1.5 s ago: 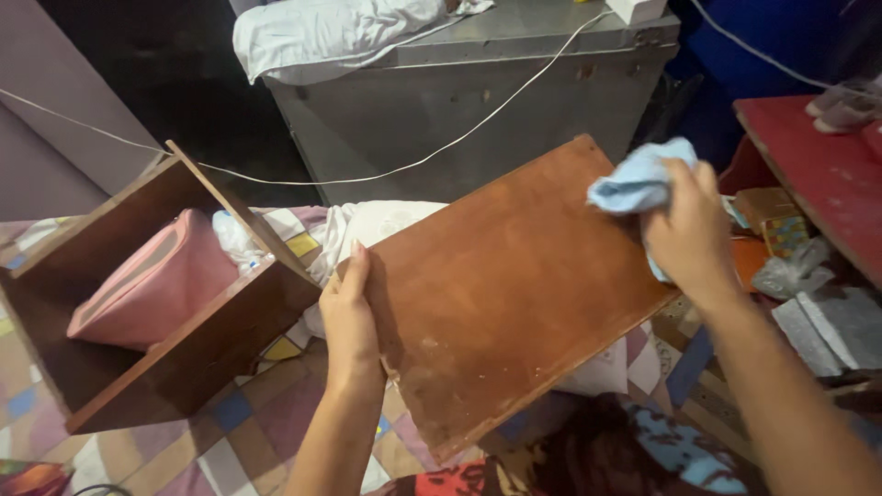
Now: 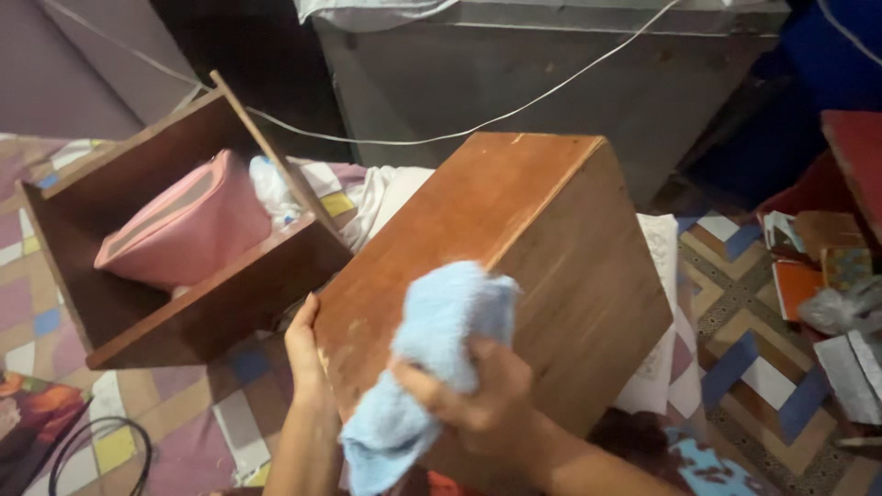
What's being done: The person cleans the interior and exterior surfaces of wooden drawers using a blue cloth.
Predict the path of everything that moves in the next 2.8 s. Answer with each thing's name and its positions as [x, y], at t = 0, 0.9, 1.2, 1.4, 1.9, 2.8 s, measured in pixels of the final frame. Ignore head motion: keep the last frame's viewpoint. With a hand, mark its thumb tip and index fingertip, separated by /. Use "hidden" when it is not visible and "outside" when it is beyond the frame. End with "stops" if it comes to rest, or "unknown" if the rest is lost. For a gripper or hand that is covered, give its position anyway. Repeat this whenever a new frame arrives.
wooden drawer with pale plywood bottom: [503, 289] [457, 302] [457, 293] [431, 306] [423, 311] [432, 297]
light blue cloth: [430, 355] [533, 182] [444, 330] [390, 321] [389, 268] [329, 347]
left hand: [320, 290]/[367, 279] [311, 329]/[331, 303] [328, 301]/[353, 282] [290, 328]/[315, 309] [269, 334]/[262, 331] [244, 369]/[273, 339]
right hand: [444, 361]/[423, 339] [542, 212]/[537, 170] [465, 378]/[433, 327] [400, 360]/[368, 333] [377, 287]/[381, 243] [338, 384]/[299, 365]

